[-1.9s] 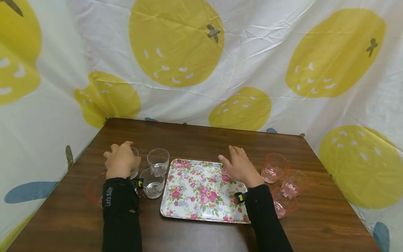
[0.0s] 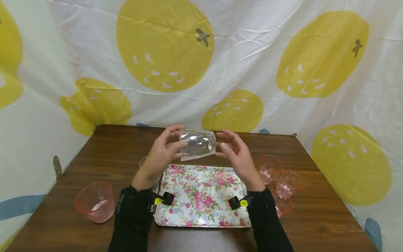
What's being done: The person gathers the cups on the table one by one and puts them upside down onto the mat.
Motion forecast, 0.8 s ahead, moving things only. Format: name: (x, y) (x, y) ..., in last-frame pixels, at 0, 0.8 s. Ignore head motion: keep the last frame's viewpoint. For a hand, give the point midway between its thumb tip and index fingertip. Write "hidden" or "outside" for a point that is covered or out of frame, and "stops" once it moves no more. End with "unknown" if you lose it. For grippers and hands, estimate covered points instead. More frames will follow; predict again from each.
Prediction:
left hand: (183, 134) (172, 135)
right hand: (217, 137) (210, 142)

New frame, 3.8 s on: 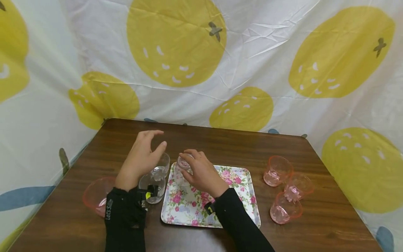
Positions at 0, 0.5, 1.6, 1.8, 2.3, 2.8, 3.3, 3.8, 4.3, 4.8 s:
pink plastic cup: (99, 197) (99, 197) (99, 197) (99, 197) (99, 197) (111, 200) (113, 198) (109, 168) (124, 148) (158, 138)
left hand: (164, 137) (163, 138) (142, 151) (140, 156) (130, 173) (123, 183) (124, 182) (122, 159) (132, 141) (156, 134)
right hand: (178, 160) (179, 159) (180, 158) (180, 158) (182, 156) (185, 154) (186, 153) (189, 151) (192, 149) (196, 143)

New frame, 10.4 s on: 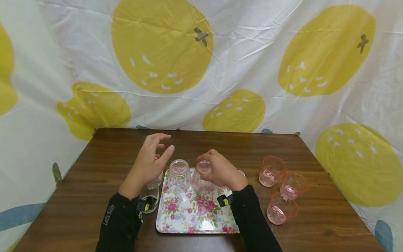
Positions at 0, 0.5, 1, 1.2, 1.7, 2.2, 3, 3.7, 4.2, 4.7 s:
pink plastic cup: (272, 172) (272, 172) (272, 172) (272, 172) (272, 172) (270, 171) (268, 165) (256, 153) (238, 151) (226, 151)
left hand: (172, 141) (172, 142) (172, 142) (173, 142) (174, 143) (175, 144) (175, 144) (175, 145) (176, 145) (186, 149)
right hand: (195, 166) (196, 165) (208, 155) (222, 148) (254, 148) (257, 158) (257, 155) (252, 145) (243, 143) (232, 141)

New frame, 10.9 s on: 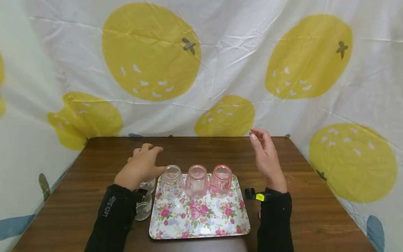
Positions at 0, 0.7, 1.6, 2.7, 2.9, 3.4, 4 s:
clear plastic cup: (147, 185) (147, 179) (144, 168) (156, 150) (159, 147) (172, 148) (184, 152)
left hand: (165, 156) (155, 171) (151, 161) (159, 146) (159, 145) (167, 145) (176, 149)
right hand: (245, 132) (244, 133) (240, 134) (228, 136) (225, 137) (215, 139) (203, 144)

